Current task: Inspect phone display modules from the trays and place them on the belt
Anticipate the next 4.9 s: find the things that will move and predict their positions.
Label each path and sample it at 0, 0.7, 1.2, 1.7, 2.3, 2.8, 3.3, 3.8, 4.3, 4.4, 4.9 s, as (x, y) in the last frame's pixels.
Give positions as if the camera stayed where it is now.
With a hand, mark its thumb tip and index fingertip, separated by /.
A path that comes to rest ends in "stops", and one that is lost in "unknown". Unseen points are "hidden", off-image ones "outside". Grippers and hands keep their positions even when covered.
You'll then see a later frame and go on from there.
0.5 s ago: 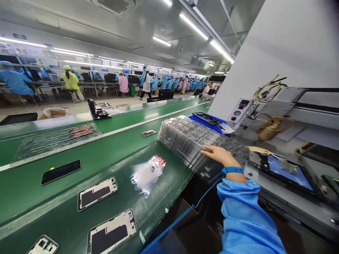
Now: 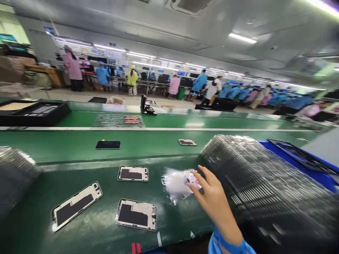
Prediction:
pink-backed display module: hidden (117, 200) (120, 205) (125, 215) (123, 220) (116, 189) (139, 177) (164, 169) (164, 171) (163, 171) (139, 181)
white and black phone frame: (187, 143) (187, 143) (187, 143) (187, 143) (187, 143) (187, 143) (187, 143) (154, 142) (136, 142) (131, 147) (107, 198)
right hand: (191, 183)/(191, 172) (130, 181)/(127, 180) (134, 184)/(129, 182) (130, 181)/(130, 184) (119, 212)/(118, 216) (197, 173)/(196, 175) (171, 167)/(165, 174) (172, 162)/(158, 161) (172, 163)/(157, 162) (171, 163)/(156, 163) (140, 195)/(138, 171)

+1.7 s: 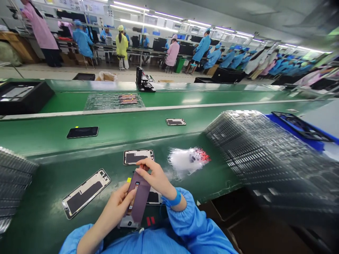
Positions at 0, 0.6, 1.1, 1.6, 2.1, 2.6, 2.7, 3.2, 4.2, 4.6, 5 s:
pink-backed display module: (136, 199) (135, 204) (122, 174) (146, 162) (169, 150) (170, 152) (169, 152) (148, 168) (132, 188) stops
white and black phone frame: (176, 122) (176, 122) (176, 122) (176, 122) (155, 122) (137, 124) (132, 131) (114, 194) (120, 192) stops
left hand: (139, 190)/(140, 195) (133, 179)/(132, 188) (113, 162)/(116, 162) (136, 149)/(137, 149) (151, 122)/(149, 118) (133, 120)/(128, 115) (125, 125)/(119, 119) (100, 192)/(108, 166) (124, 200)/(123, 168) (124, 201)/(124, 167) (125, 199)/(123, 168)
right hand: (137, 167)/(137, 169) (130, 198)/(129, 201) (205, 152)/(203, 154) (178, 149)/(171, 155) (178, 143)/(162, 143) (177, 143)/(162, 144) (176, 144)/(161, 145) (151, 183)/(146, 158) (134, 217)/(127, 180) unknown

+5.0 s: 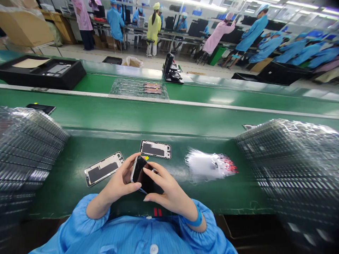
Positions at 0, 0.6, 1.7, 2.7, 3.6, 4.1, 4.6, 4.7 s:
pink-backed display module: (147, 176) (147, 177) (147, 174) (148, 149) (105, 123) (88, 113) stops
white and black phone frame: (141, 179) (144, 179) (152, 175) (150, 151) (114, 122) hidden hidden hidden
left hand: (141, 184)/(141, 154) (142, 184)/(141, 154) (139, 183)/(139, 152) (146, 176)/(138, 187) (116, 110)/(114, 108) unknown
right hand: (143, 201)/(143, 168) (144, 202)/(143, 170) (142, 201)/(142, 168) (161, 165)/(152, 162) (169, 151)/(164, 149) (169, 155)/(163, 154) (166, 157)/(159, 157) (161, 162)/(156, 161)

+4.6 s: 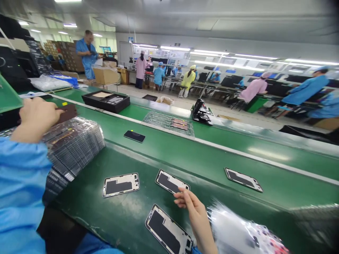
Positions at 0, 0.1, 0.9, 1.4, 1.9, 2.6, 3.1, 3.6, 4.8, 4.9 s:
pink-backed display module: hidden (108, 125) (159, 202) (161, 208) (157, 193) (184, 182) (220, 195) (220, 197) (167, 201) (166, 201)
white and black phone frame: (243, 179) (243, 179) (243, 179) (243, 179) (243, 179) (243, 179) (208, 156) (190, 146) (171, 190) (170, 191)
clear protective film with red tab: hidden hidden hidden hidden (168, 210) (235, 219) hidden hidden hidden hidden
right hand: (185, 193)/(177, 191) (179, 196)/(173, 193) (170, 198)/(166, 197) (168, 200)/(164, 199) (173, 232)/(165, 228) (245, 206)/(239, 209) (241, 197)/(210, 181) (241, 197)/(210, 182) (160, 226)/(166, 192) (158, 227)/(165, 192)

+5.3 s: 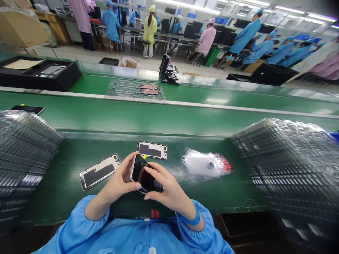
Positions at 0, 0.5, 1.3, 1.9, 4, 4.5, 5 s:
pink-backed display module: (147, 176) (146, 175) (148, 176) (138, 164) (74, 123) stops
white and black phone frame: (141, 178) (142, 177) (150, 177) (140, 166) hidden hidden hidden
pink-backed display module: hidden hidden hidden hidden hidden (136, 173) (145, 180)
left hand: (141, 185)/(140, 152) (142, 185)/(140, 152) (138, 192)/(138, 155) (125, 148)/(131, 147) unknown
right hand: (144, 200)/(144, 168) (142, 200)/(144, 168) (143, 205)/(143, 169) (159, 171)/(148, 162) (166, 152)/(162, 152) (158, 162)/(152, 156) (154, 171)/(148, 171)

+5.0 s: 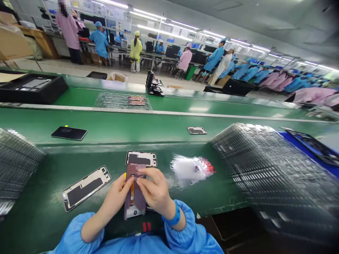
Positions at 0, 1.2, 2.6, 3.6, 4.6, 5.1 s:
pink-backed display module: (135, 191) (140, 201) (128, 171) (167, 165) (146, 173) (137, 187)
white and black phone frame: (141, 159) (141, 159) (141, 159) (138, 156) (129, 190) (127, 187)
left hand: (136, 178)/(137, 181) (142, 189)/(141, 195) (121, 159)/(125, 156) (131, 164)/(132, 149) (115, 187)/(123, 162) (127, 197)/(128, 164)
right hand: (143, 181)/(137, 181) (142, 173)/(142, 175) (213, 164)/(213, 167) (175, 154)/(155, 157) (145, 201)/(144, 167) (132, 214)/(133, 175)

